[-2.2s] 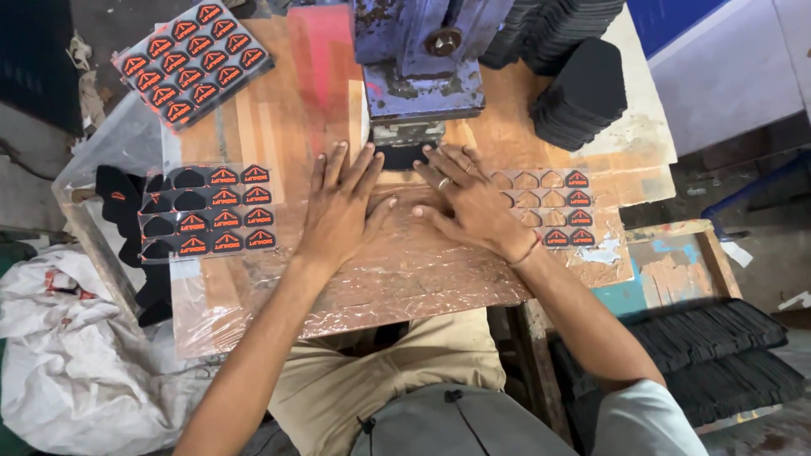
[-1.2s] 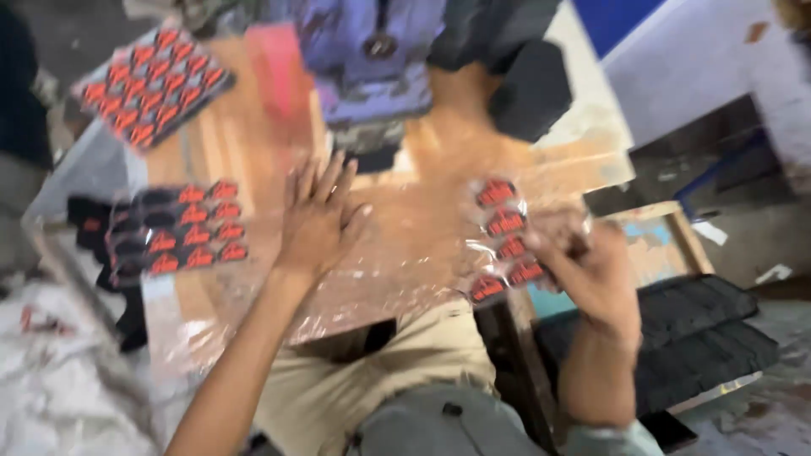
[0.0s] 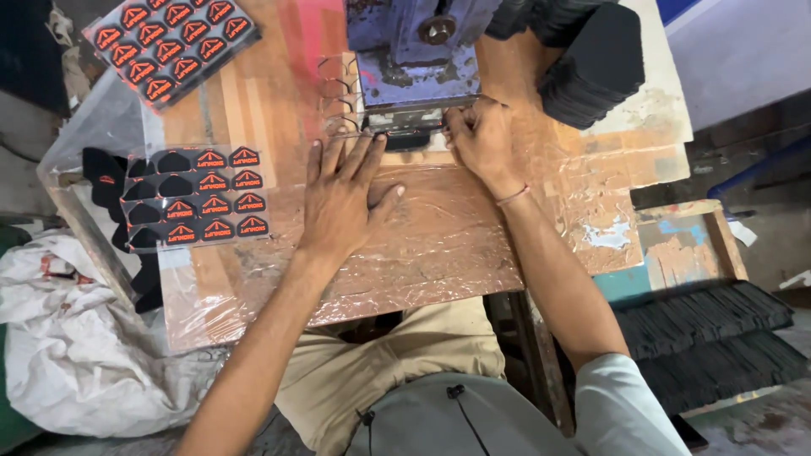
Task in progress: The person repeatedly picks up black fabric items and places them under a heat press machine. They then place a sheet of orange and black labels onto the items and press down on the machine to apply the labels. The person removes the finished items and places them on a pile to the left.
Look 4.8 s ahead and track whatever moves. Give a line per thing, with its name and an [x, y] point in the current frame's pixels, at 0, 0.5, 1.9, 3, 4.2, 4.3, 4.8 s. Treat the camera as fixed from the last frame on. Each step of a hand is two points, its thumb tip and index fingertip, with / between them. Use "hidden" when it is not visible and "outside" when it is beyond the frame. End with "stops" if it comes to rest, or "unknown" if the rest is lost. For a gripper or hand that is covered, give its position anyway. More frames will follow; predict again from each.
clear sheet of orange and black labels: [387, 114] [393, 112] [206, 202] stops
clear sheet of orange and black labels: [195, 198] [195, 198] [503, 260] [524, 167] [578, 205] stops
black fabric piece: [177, 199] [177, 199] [392, 239] hidden hidden hidden hidden
black fabric piece: [405, 139] [413, 140] [221, 209] stops
black fabric piece: hidden hidden hidden hidden [443, 193] [452, 189] [449, 177]
left hand: [399, 189]/[378, 136] [401, 189]/[381, 136] [369, 237]/[355, 180] [330, 171]/[273, 114] [326, 226]/[291, 168] [363, 220]/[335, 160] [448, 199]/[421, 130]
right hand: [448, 107]/[454, 128] [451, 108]/[455, 120] [548, 242]/[543, 244] [552, 168]/[552, 167] [439, 274]/[440, 243] [443, 250]/[446, 219] [462, 229]/[461, 193]

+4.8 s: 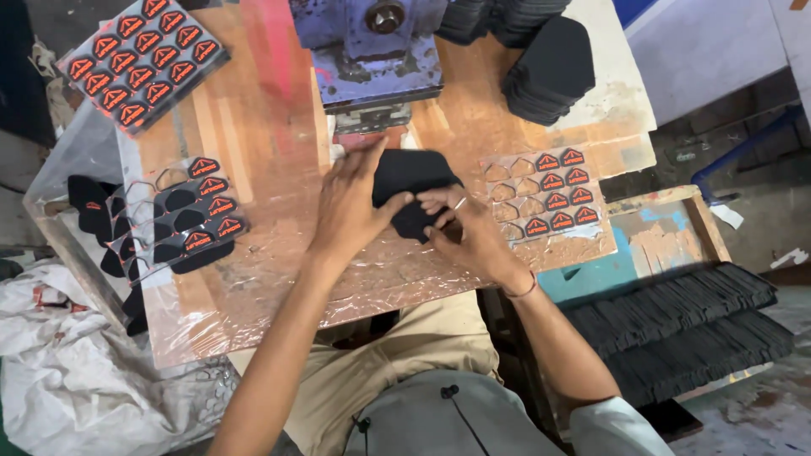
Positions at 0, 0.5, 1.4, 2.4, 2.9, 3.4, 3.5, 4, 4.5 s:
black fabric piece: [412, 180] [311, 220] [322, 234] [375, 191] [370, 144] [371, 146] [372, 148] [374, 149] [373, 141]
black fabric piece: [413, 220] [425, 209] [370, 214] [546, 52] stops
left hand: [414, 202]/[380, 136] [310, 234]/[300, 221] [331, 236]/[320, 229] [355, 221]/[312, 179] [358, 179]/[342, 135] [367, 197]/[359, 151] [365, 188]/[356, 142] [363, 194]/[344, 148] [364, 196]/[351, 153]
right hand: [430, 229]/[424, 194] [410, 253]/[411, 203] [412, 239]/[389, 229] [403, 251]/[403, 203] [380, 204]/[388, 139] [389, 185]/[391, 142] [389, 183]/[392, 143] [391, 182]/[394, 150] [566, 189]/[608, 167]

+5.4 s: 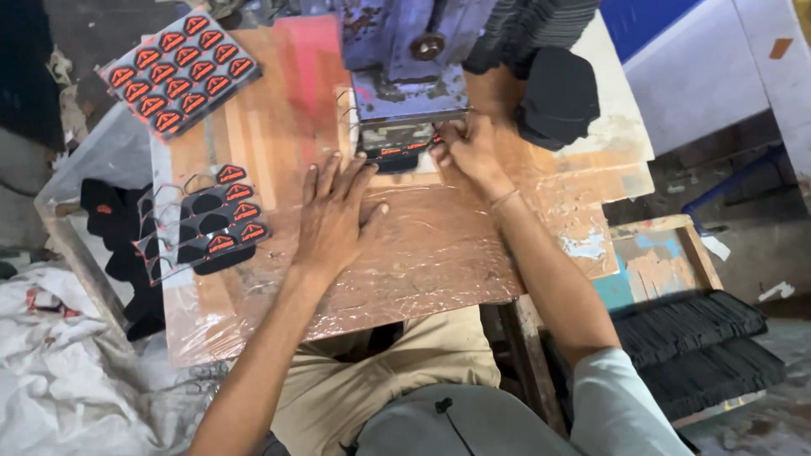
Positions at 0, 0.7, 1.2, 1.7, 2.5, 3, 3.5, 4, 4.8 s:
clear sheet of orange and black labels: [203, 222] [203, 222] [189, 223] [364, 239] [527, 225] [500, 198] [530, 212] stops
clear sheet of orange and black labels: [393, 137] [386, 140] [402, 134] [402, 134] [402, 134] [402, 134] [402, 132] [283, 219] [223, 216]
black fabric piece: [217, 229] [217, 229] [202, 232] [379, 229] [352, 213] hidden hidden hidden hidden
black fabric piece: [395, 161] [391, 159] [391, 154] [391, 154] [391, 154] [391, 154] [390, 153] [264, 237] [208, 235]
black fabric piece: [561, 86] [561, 86] [561, 86] [561, 86] [561, 86] [561, 86] [561, 86] [589, 66] [390, 163]
left hand: [383, 207]/[368, 162] [383, 205]/[365, 159] [192, 214]/[142, 182] [352, 235]/[317, 197] [406, 248]/[406, 219] [223, 191]/[164, 148] [390, 154]/[381, 123] [279, 254]/[215, 198] [385, 202]/[365, 157]
right hand: [441, 124]/[440, 126] [443, 128]/[454, 143] [493, 207]/[491, 182] [406, 230]/[400, 215] [551, 233]/[546, 223] [548, 202]/[550, 187] [568, 141]/[602, 98] [622, 76]/[620, 75] [410, 198]/[408, 166]

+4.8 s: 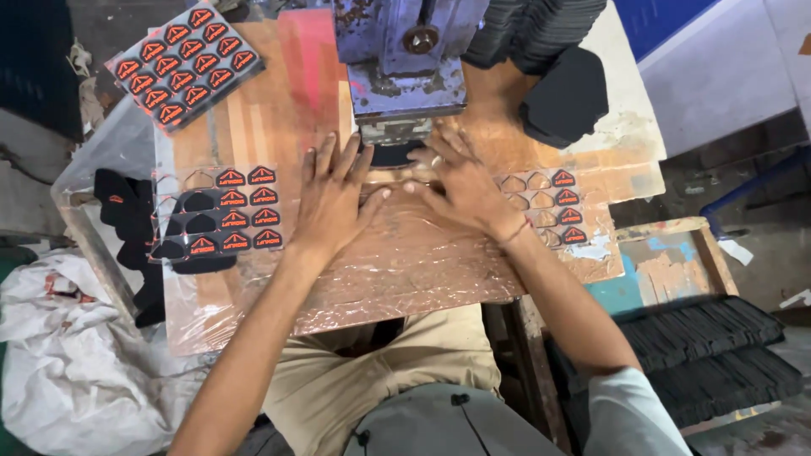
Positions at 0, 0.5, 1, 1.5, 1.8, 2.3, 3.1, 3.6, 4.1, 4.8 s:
clear sheet of orange and black labels: [535, 209] [531, 206] [416, 170] [359, 177] [364, 167] [358, 164] [360, 157] stops
clear sheet of orange and black labels: [218, 213] [218, 213] [218, 213] [218, 213] [218, 213] [218, 213] [192, 215] [341, 217] [458, 286] [504, 178]
black fabric piece: [200, 233] [200, 233] [200, 233] [200, 233] [200, 233] [200, 233] [176, 231] [340, 218] [356, 210] hidden
black fabric piece: [393, 155] [396, 146] [395, 137] [395, 142] [394, 146] [389, 146] [394, 131] stops
left hand: [386, 194]/[367, 147] [384, 197]/[370, 152] [381, 197]/[370, 154] [363, 198]/[368, 155] [367, 184]/[371, 153] [362, 182]/[366, 146] [187, 216]/[135, 176] [337, 210]/[326, 165] [376, 200]/[369, 198] [343, 147]/[299, 88]
right hand: [412, 191]/[410, 158] [545, 194]/[595, 172] [473, 181]/[466, 175] [415, 164]/[418, 144] [416, 166]/[421, 144] [409, 166]/[413, 143] [476, 233]/[470, 218] [397, 201]/[385, 184] [465, 283]/[464, 277] [547, 187]/[547, 182]

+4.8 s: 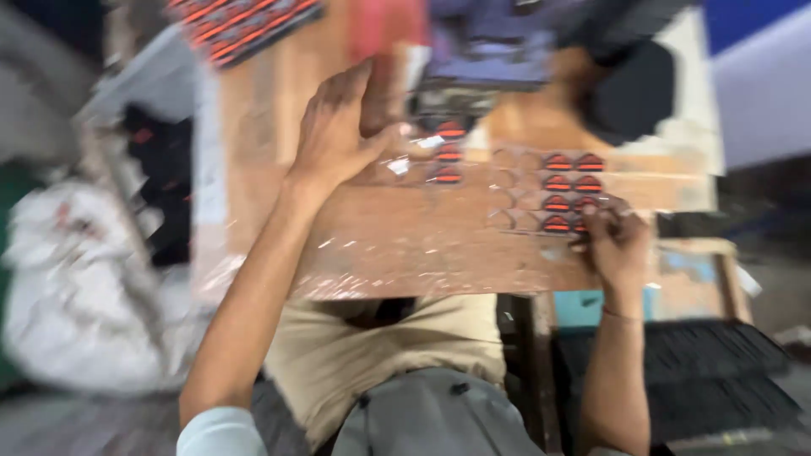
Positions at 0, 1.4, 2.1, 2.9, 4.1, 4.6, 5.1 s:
clear sheet of orange and black labels: [547, 191] [602, 214] [636, 249] [451, 173] [450, 157] stops
black fabric piece: hidden [446, 140] [454, 138] [450, 140] [455, 140] [472, 144] [472, 144]
left hand: [397, 128]/[367, 58] [428, 177]/[423, 128] [430, 184]/[426, 135] [417, 181]/[429, 137] [421, 176]/[437, 138] unknown
right hand: [591, 209]/[591, 204] [446, 199]/[464, 144] [698, 269]/[703, 265] [499, 172]/[505, 146] [492, 153]/[498, 132] [524, 241]/[524, 230] [393, 223]/[392, 215]

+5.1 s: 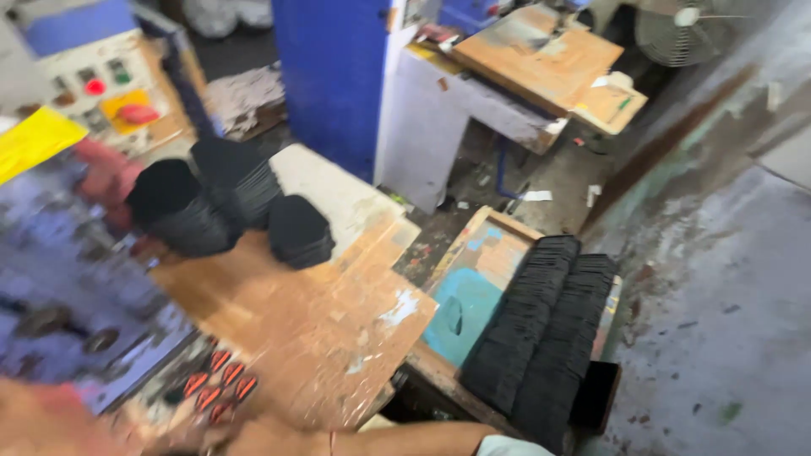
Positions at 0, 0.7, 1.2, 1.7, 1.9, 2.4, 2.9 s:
clear sheet of orange and black labels: hidden [324, 336] [337, 318] [371, 294] stops
clear sheet of orange and black labels: [203, 390] [203, 390] [203, 390] [204, 378] [217, 368] outside outside
black fabric piece: [184, 390] [184, 390] [184, 390] [183, 361] [193, 353] outside outside
right hand: outside/[230, 450] [361, 288]/[358, 287] [363, 272]/[362, 260] [370, 255]/[368, 227] [330, 239]/[323, 204] [223, 432]/[209, 411] [321, 455]/outside

